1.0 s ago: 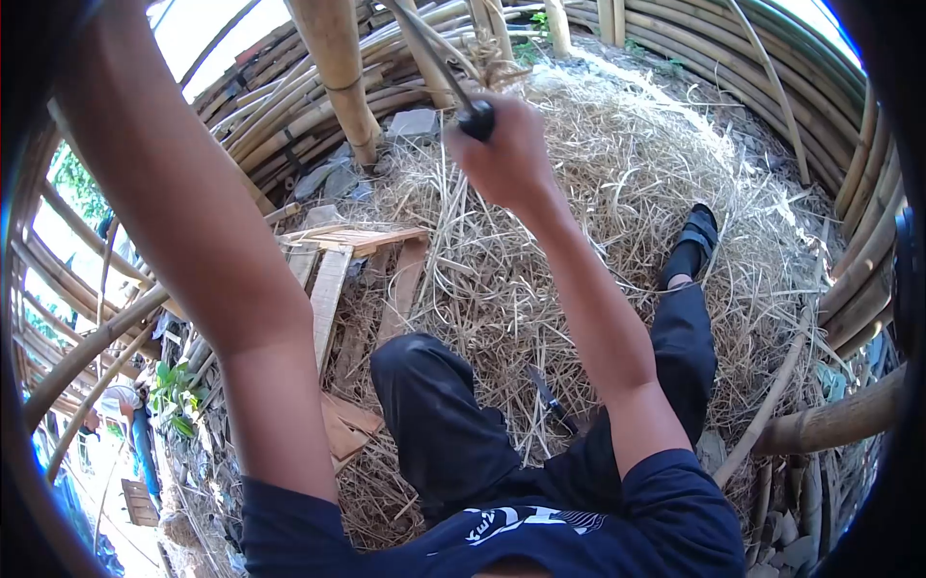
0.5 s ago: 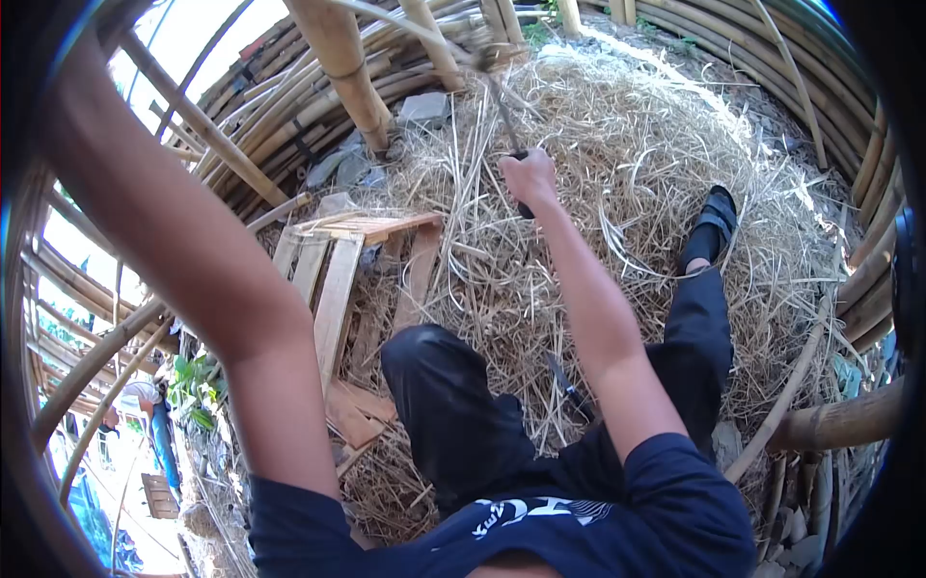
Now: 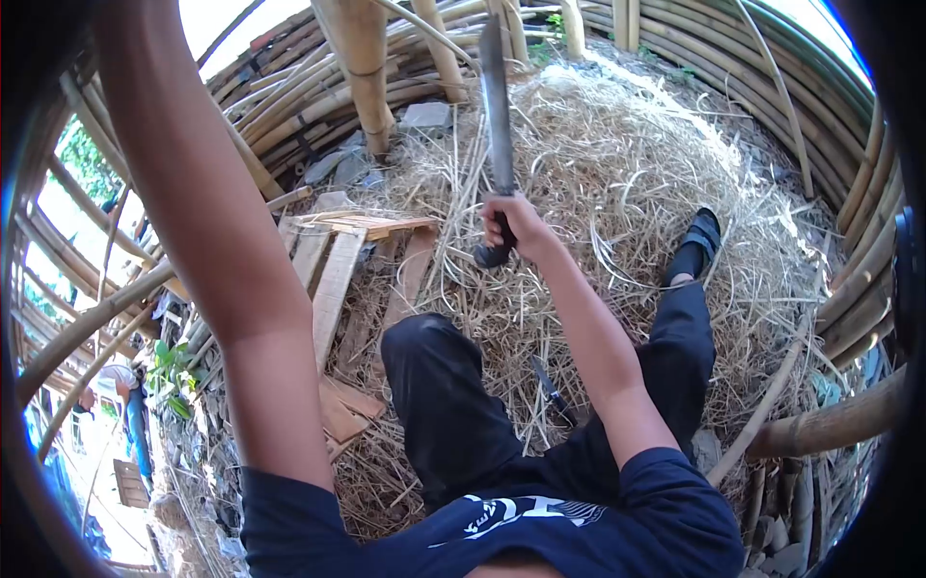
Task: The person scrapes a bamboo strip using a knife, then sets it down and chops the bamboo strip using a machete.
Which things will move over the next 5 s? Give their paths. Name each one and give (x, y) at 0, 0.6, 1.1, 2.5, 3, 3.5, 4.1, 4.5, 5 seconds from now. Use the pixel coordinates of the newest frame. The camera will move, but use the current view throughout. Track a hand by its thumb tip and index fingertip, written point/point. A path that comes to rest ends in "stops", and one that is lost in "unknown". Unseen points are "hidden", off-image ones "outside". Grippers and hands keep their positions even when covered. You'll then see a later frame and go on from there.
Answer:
black-handled machete: (523, 157) (535, 191) (578, 256) (580, 289) (580, 289) (579, 289) (578, 289) (577, 290) (577, 282)
long pale bamboo strip: hidden (274, 269) (350, 312) (369, 323) (394, 335) (399, 335) (443, 340) (470, 343) (352, 327)

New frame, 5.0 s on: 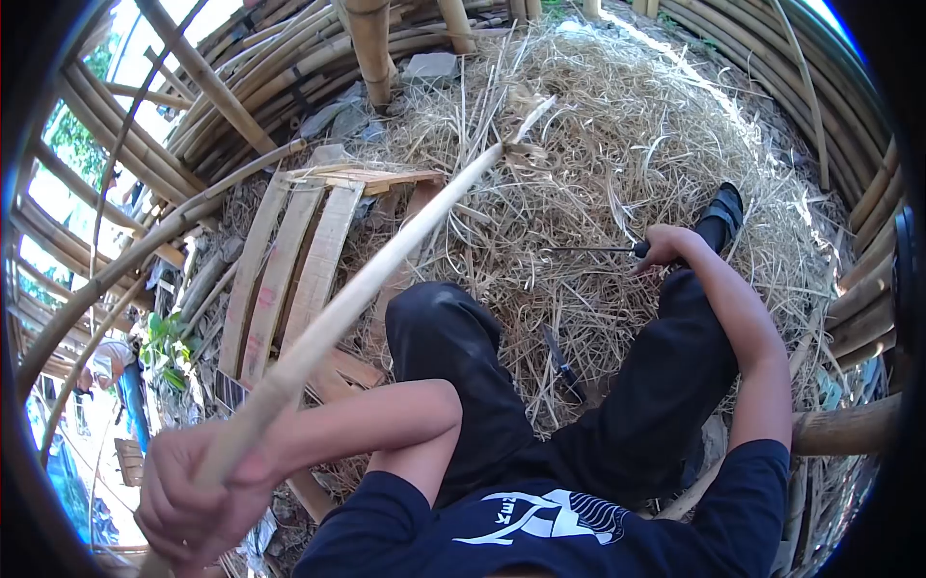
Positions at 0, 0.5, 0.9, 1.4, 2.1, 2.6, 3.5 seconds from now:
black-handled machete: (596, 249) (648, 196) (673, 84) (515, 157) (546, 167) (506, 170) (511, 146)
long pale bamboo strip: (344, 306) (260, 255) (236, 278) (267, 290) (299, 296) (284, 291) (274, 269)
left hand: outside/(199, 561) (95, 394)/(107, 285) (98, 383)/(159, 347) (109, 436)/(181, 383) (130, 482)/(215, 414) (121, 465)/(193, 399) (99, 435)/(185, 393)
right hand: (636, 275)/(657, 263) (676, 243)/(692, 247) (673, 185)/(678, 198) (559, 226)/(575, 232) (567, 216)/(579, 225) (522, 205)/(531, 211) (518, 216)/(530, 230)

